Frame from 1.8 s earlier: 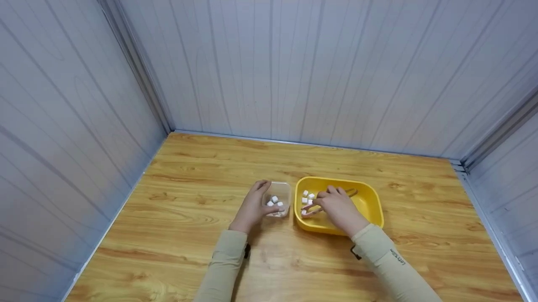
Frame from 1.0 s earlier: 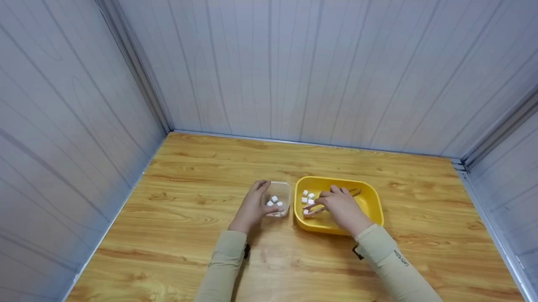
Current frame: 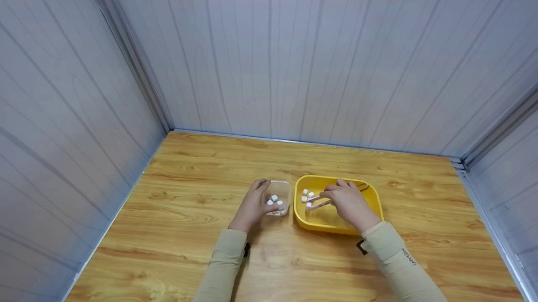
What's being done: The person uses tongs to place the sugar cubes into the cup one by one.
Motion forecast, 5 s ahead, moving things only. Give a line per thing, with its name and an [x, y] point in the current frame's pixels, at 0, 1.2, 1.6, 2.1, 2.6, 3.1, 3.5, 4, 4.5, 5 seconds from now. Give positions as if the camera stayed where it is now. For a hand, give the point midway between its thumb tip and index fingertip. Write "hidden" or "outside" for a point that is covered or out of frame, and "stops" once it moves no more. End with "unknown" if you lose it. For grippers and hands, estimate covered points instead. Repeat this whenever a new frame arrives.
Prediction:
pink-tipped tongs: [323, 200] [316, 189] [307, 188] [300, 192] [300, 192] [300, 193] [301, 190] [308, 187] [315, 186] [322, 185]
white sugar cube: [308, 205] [302, 193] [293, 193] [286, 196] [285, 197] stops
right hand: [322, 199] [316, 188] [309, 187] [301, 190] [300, 192] [300, 192] [302, 189] [310, 186] [317, 185] [323, 185]

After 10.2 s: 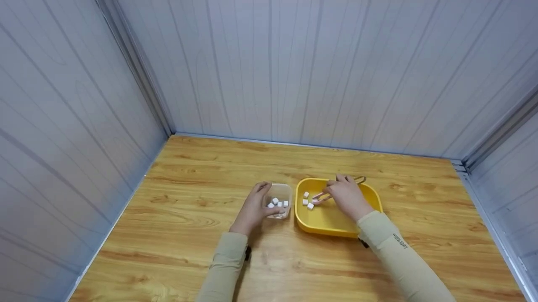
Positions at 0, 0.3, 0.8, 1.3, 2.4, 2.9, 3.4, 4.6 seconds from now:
pink-tipped tongs: [325, 195] [328, 196] [331, 197] [331, 197] [301, 193] stops
white sugar cube: [315, 200] [318, 202] [320, 202] [319, 201] [287, 198] [285, 201] stops
right hand: [326, 193] [329, 194] [334, 195] [333, 194] [303, 190] stops

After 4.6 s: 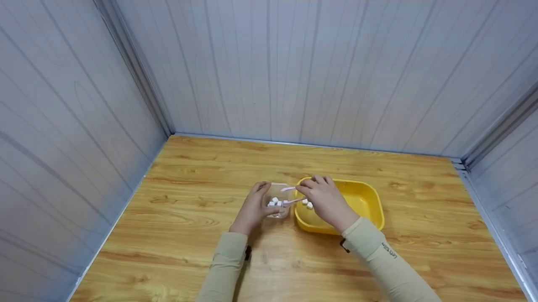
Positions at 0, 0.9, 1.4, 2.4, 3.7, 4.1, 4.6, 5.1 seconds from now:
pink-tipped tongs: [298, 194] [312, 186] [318, 188] [327, 192] [322, 198] [323, 201] stops
right hand: [299, 192] [313, 186] [320, 187] [327, 192] [323, 197] stops

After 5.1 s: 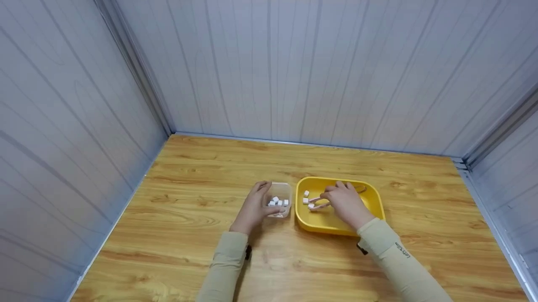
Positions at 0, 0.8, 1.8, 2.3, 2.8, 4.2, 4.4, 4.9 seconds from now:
pink-tipped tongs: [324, 202] [325, 202] [327, 202] [331, 199] [329, 193] [302, 194] stops
white sugar cube: [311, 206] [311, 206] [314, 206] [317, 203] [315, 196] [288, 198] stops
right hand: [325, 199] [323, 199] [327, 200] [332, 198] [331, 192] [303, 194] stops

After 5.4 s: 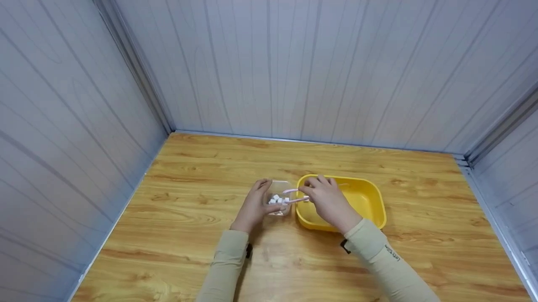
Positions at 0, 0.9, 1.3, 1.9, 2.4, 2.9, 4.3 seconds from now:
pink-tipped tongs: [300, 195] [305, 189] [313, 182] [321, 178] [322, 178] [322, 179] [319, 186]
right hand: [301, 194] [305, 189] [313, 182] [322, 177] [323, 177] [322, 176] [318, 183]

